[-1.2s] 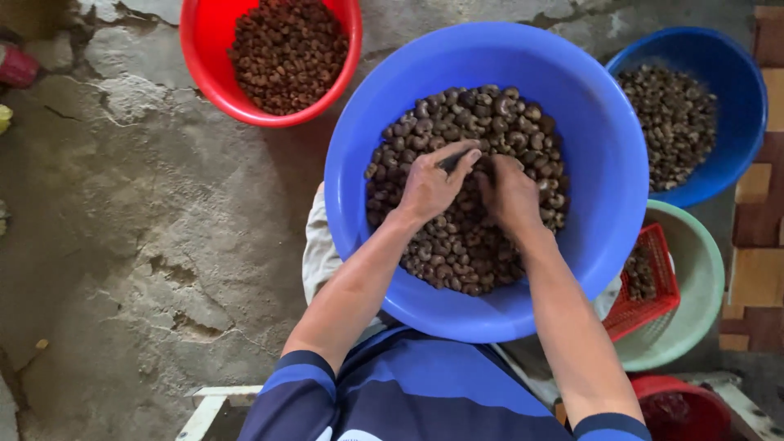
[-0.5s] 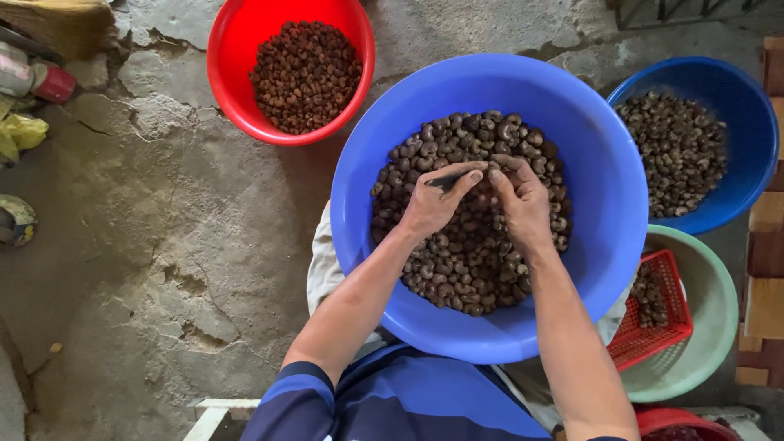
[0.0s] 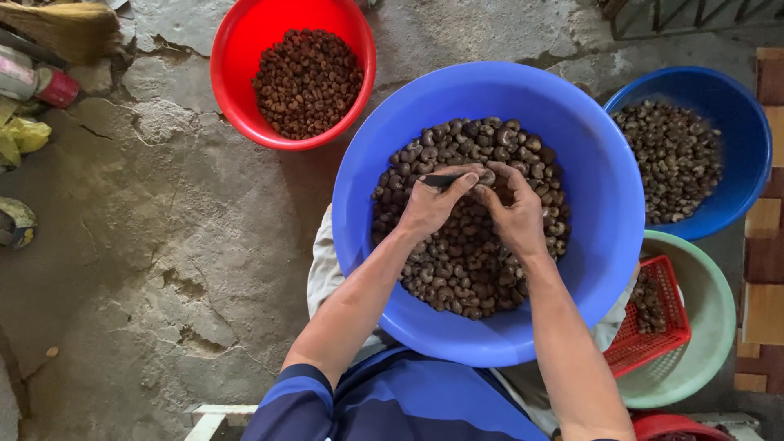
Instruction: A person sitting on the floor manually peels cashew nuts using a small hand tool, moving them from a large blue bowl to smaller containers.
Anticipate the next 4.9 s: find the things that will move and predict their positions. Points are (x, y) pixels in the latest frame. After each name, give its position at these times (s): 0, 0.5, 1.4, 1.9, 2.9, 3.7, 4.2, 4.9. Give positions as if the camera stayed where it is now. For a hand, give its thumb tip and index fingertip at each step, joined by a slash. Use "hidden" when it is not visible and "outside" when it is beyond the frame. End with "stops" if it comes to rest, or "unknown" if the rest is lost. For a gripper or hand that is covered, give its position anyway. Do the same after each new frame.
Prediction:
right hand: (481, 186)/(489, 165) (483, 187)/(492, 167) (492, 182)/(483, 166) (486, 184)/(484, 165) (487, 183)/(485, 168) (493, 176)/(483, 178) (496, 178)/(494, 171) (487, 181)/(490, 171)

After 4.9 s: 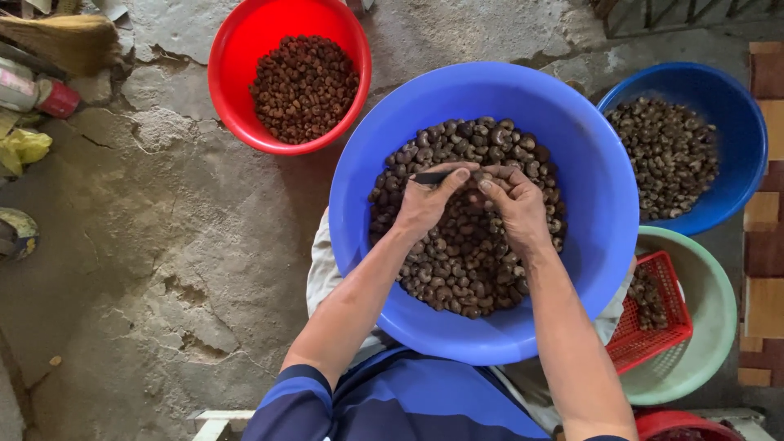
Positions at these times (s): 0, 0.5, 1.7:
right hand: (483, 183)/(486, 172) (473, 189)/(481, 181) (681, 285)/(691, 279)

